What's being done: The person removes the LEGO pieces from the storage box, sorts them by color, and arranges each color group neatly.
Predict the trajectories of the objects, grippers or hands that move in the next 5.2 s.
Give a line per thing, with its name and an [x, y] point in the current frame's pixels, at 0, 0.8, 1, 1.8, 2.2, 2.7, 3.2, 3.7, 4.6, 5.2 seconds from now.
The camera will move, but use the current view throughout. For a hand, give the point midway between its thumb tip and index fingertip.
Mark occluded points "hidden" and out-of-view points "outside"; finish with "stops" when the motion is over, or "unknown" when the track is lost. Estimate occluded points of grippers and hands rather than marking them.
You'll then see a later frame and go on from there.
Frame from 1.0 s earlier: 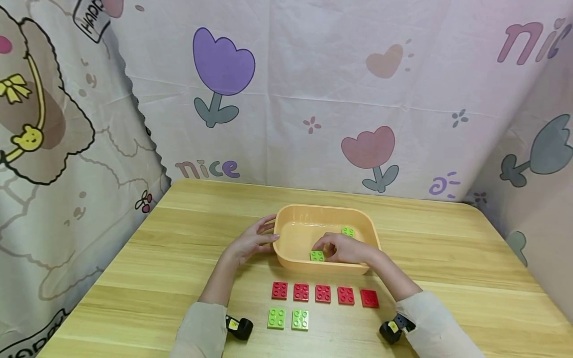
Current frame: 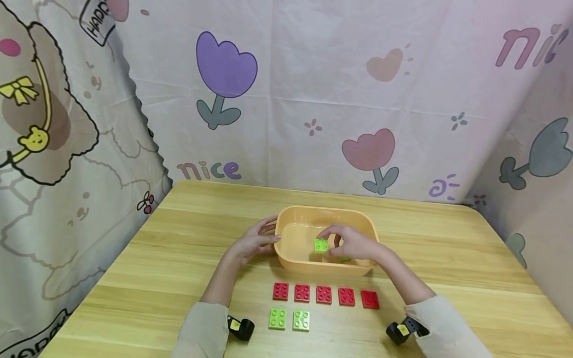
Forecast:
lime green LEGO piece: [321, 245] [328, 254] [327, 259] [332, 295] [330, 310] [327, 321] stops
right hand: [318, 249] [324, 259] [325, 263] [330, 299] [327, 316] [324, 328] [320, 328] [320, 327] [329, 310] [340, 255]

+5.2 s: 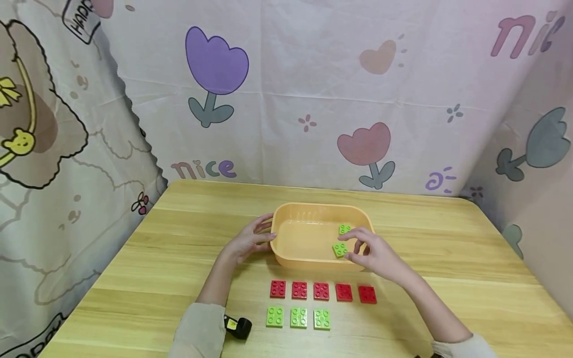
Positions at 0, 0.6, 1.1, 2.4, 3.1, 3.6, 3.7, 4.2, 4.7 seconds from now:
lime green LEGO piece: [340, 250] [340, 250] [339, 248] [319, 250] [321, 241] [327, 240] [329, 241] [339, 257] [348, 282]
right hand: [337, 252] [333, 246] [332, 250] [317, 253] [318, 245] [325, 244] [327, 245] [338, 261] [346, 285]

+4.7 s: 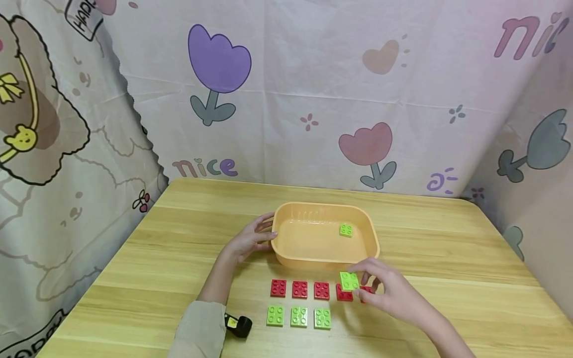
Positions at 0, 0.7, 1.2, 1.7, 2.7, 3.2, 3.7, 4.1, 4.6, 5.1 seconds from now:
lime green LEGO piece: [349, 281] [352, 299] [348, 312] [348, 315] stops
right hand: [347, 285] [348, 305] [345, 317] [344, 321] [344, 323] [343, 323] [343, 323] [344, 323] [343, 323] [347, 286]

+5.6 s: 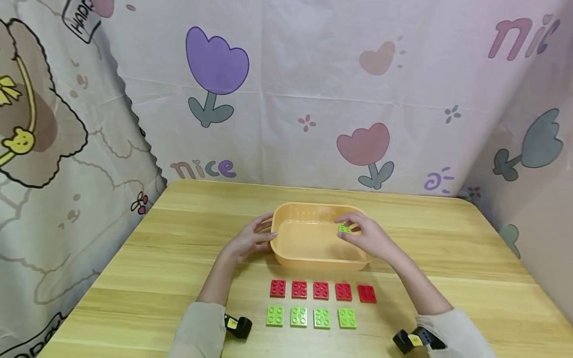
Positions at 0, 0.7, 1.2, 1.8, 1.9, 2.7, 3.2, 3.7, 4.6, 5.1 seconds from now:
lime green LEGO piece: [344, 230] [337, 226] [326, 230] [326, 231] [326, 231] [329, 230] [338, 233] [357, 248] [371, 298] [376, 312]
right hand: [333, 231] [319, 229] [320, 227] [322, 234] [322, 234] [326, 233] [335, 237] [353, 252] [369, 303] [371, 317]

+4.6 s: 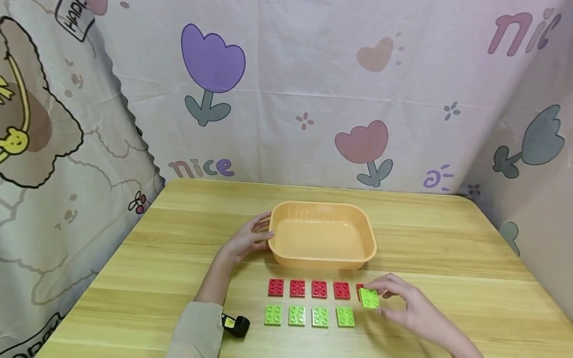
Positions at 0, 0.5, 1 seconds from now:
lime green LEGO piece: [369, 297] [374, 311] [373, 318]
right hand: [367, 302] [369, 316] [369, 324]

